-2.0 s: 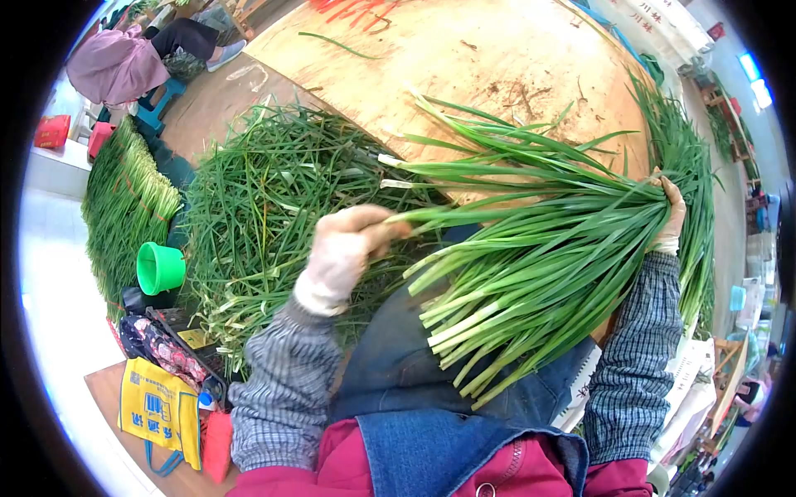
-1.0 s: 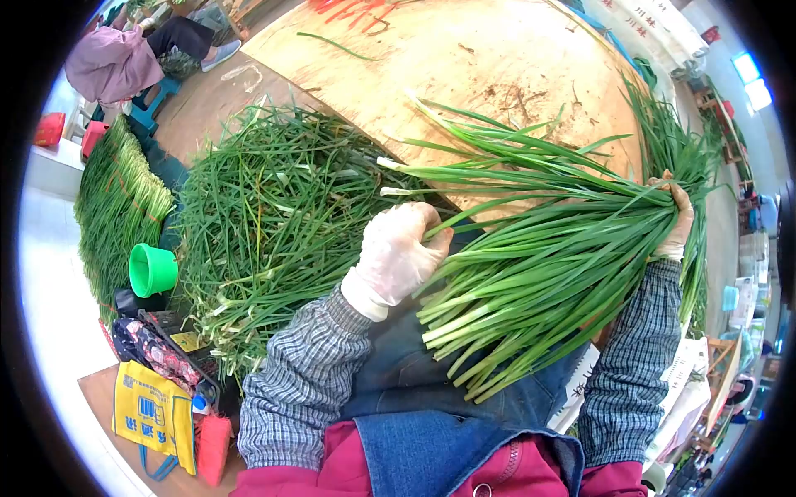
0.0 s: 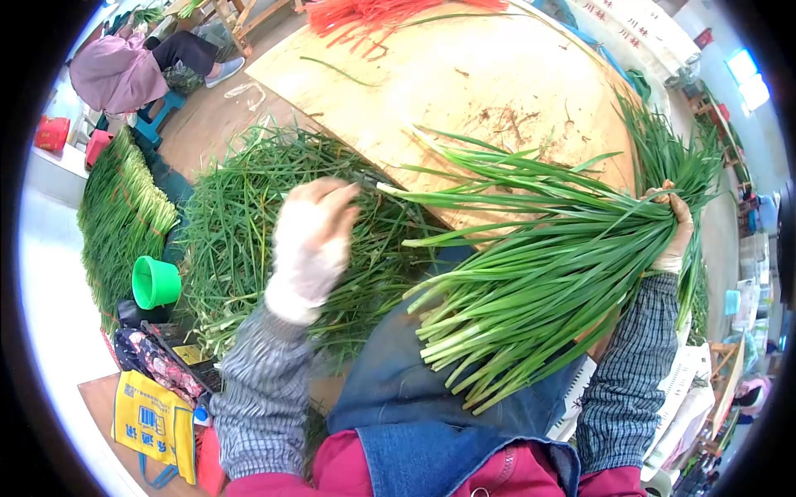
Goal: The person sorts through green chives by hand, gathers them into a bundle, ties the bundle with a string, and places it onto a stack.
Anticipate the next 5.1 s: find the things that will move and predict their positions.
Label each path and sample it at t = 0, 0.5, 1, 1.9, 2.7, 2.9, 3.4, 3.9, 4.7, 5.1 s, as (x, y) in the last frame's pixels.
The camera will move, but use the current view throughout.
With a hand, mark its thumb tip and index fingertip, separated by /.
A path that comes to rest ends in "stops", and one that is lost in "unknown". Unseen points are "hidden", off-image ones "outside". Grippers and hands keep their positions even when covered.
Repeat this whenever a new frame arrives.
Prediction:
bunch of green chives: (560, 258) (567, 253) (576, 253) (603, 260) (532, 258) (540, 267) (557, 281) (573, 285) (569, 285) (580, 294)
left hand: (347, 211)/(348, 192) (244, 254)/(245, 246) (335, 155)/(339, 156) (438, 315)/(446, 270) (432, 260)/(446, 252) (450, 274)/(461, 260) (541, 378)/(539, 370) (540, 359)/(531, 359) (469, 430)/(468, 434) (395, 372)/(405, 358)
right hand: (672, 197)/(665, 183) (684, 199)/(678, 179) (686, 196)/(679, 181) (706, 159)/(687, 139) (620, 361)/(603, 351) (561, 375)/(561, 345) (574, 365)/(559, 351) (564, 371)/(552, 354) (549, 373)/(549, 351) (567, 388)/(561, 351)

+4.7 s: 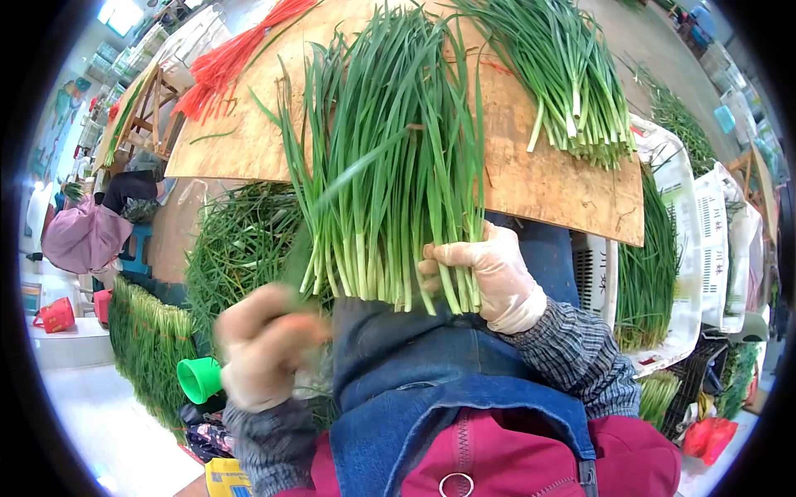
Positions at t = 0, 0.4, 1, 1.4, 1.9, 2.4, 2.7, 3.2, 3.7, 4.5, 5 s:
bunch of green chives: (392, 159) (397, 158) (419, 141) (417, 139) (410, 135) (416, 144) (405, 140) (394, 149) (386, 168) (388, 162) (394, 164)
left hand: (296, 312)/(304, 320) (280, 302)/(282, 288) (432, 132)/(430, 114) (354, 64)/(353, 66) (479, 227)/(475, 211) (334, 116)/(338, 108) (140, 295)/(142, 297) (293, 229)/(295, 215) (285, 236)/(306, 234) (386, 235)/(391, 254) (397, 274)/(408, 264)
right hand: (437, 249)/(433, 230) (461, 253)/(441, 222) (458, 261)/(456, 230) (477, 234)/(463, 224) (466, 248)/(463, 226) (463, 255)/(460, 228) (462, 253)/(457, 237) (490, 225)/(457, 226) (456, 244)/(448, 236) (434, 227)/(412, 225) (426, 254)/(411, 234)

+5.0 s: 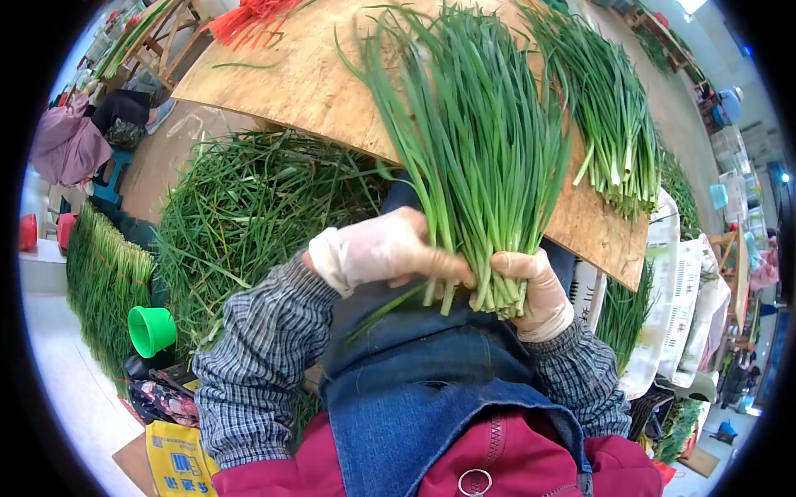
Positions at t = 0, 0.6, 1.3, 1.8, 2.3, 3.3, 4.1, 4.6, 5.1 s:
bunch of green chives: (485, 162) (497, 163) (504, 156) (507, 161) (503, 168) (489, 173) (484, 174) (495, 176) (495, 170)
left hand: (468, 274)/(467, 264) (395, 291)/(412, 259) (336, 227)/(359, 201) (356, 269)/(365, 242) (462, 244)/(461, 241) (385, 334)/(393, 323) (448, 317)/(445, 317) (344, 330)/(345, 329) (196, 369)/(195, 371)
right hand: (497, 259)/(473, 235) (512, 256)/(484, 237) (541, 252)/(496, 230) (540, 254)/(488, 230) (526, 255)/(481, 230) (495, 258)/(449, 236) (501, 258)/(451, 238) (512, 257)/(462, 231) (514, 256)/(463, 231)

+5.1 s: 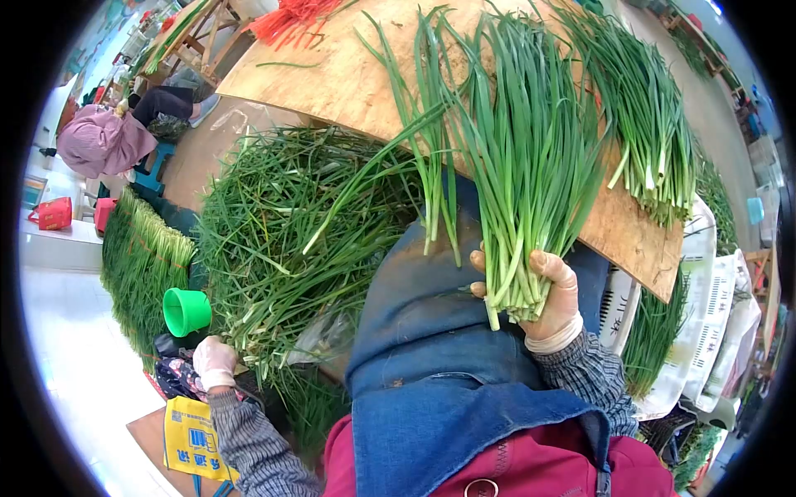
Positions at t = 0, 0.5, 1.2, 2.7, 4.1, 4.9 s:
bunch of green chives: (525, 168) (534, 170) (529, 172) (512, 177) (532, 149) (482, 147)
left hand: (226, 347)/(225, 349) (372, 238)/(372, 223) (490, 240)/(463, 227) (451, 294)/(454, 283) (519, 228)/(498, 206) (511, 265)/(517, 258)
right hand: (541, 254)/(494, 227) (547, 257)/(498, 229) (549, 260)/(506, 236) (523, 262)/(487, 240) (524, 255)/(501, 230) (512, 296)/(499, 277)

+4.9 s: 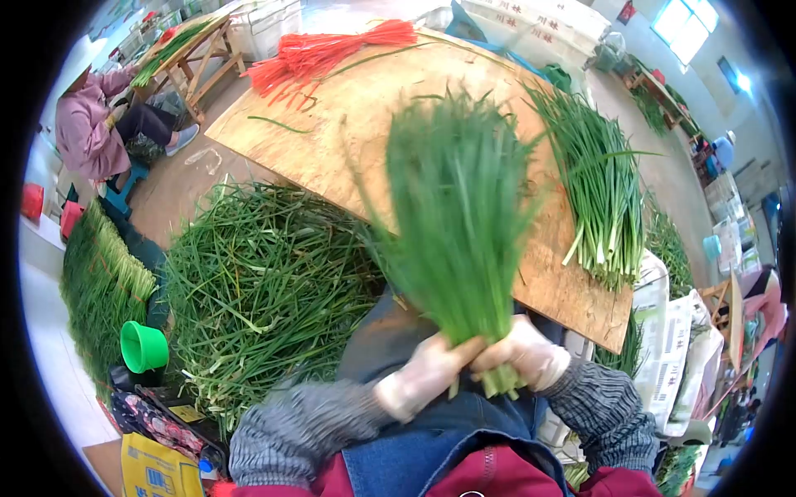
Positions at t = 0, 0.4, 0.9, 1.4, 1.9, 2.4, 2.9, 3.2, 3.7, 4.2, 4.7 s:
bunch of green chives: (458, 236) (244, 267) (453, 195) (444, 205) (440, 206) (446, 196) (452, 192) (455, 194) (462, 200) (468, 161) (436, 234)
left hand: (479, 337)/(483, 330) (353, 396)/(327, 344) (424, 260)/(417, 273) (407, 282)/(406, 290) (406, 261)/(401, 278) (409, 280)/(412, 279) (424, 264)/(434, 257) (458, 217)/(464, 193) (393, 200)/(395, 185) (395, 247)/(394, 234) (433, 282)/(429, 269)
right hand: (481, 363)/(469, 347) (384, 407)/(335, 356) (439, 276)/(415, 264) (439, 293)/(416, 278) (452, 289)/(419, 280) (427, 294)/(422, 290) (426, 312)/(427, 298) (428, 322)/(431, 297) (434, 327)/(432, 316) (451, 279)/(434, 260) (392, 362)/(380, 351)

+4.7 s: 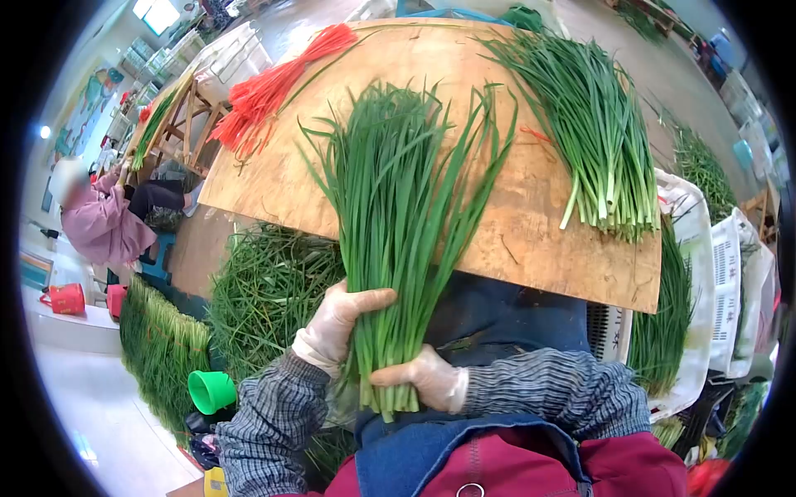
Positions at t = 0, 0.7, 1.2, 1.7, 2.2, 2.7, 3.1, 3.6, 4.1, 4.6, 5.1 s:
bunch of green chives: (392, 242) (377, 255) (370, 267) (389, 252) (363, 65) (434, 50) outside (587, 31) (624, 120) (613, 134) (609, 139)
left hand: (391, 295)/(397, 277) (339, 285)/(365, 274) (378, 311)/(379, 276) (385, 311)/(390, 279) (412, 149)/(351, 63) (458, 152)/(412, 81) (471, 145)/(419, 69) outside/(592, 18) (637, 77)/(628, 110) (611, 91)/(591, 117) (614, 83)/(597, 106)
right hand: (375, 374)/(367, 363) (398, 263)/(398, 255) (377, 271)/(383, 263) (383, 276)/(389, 264) (312, 77)/(330, 34) (414, 122)/(441, 73) (434, 120)/(456, 72) outside (633, 70)/(628, 83) (615, 74)/(640, 87) (613, 113)/(628, 95)

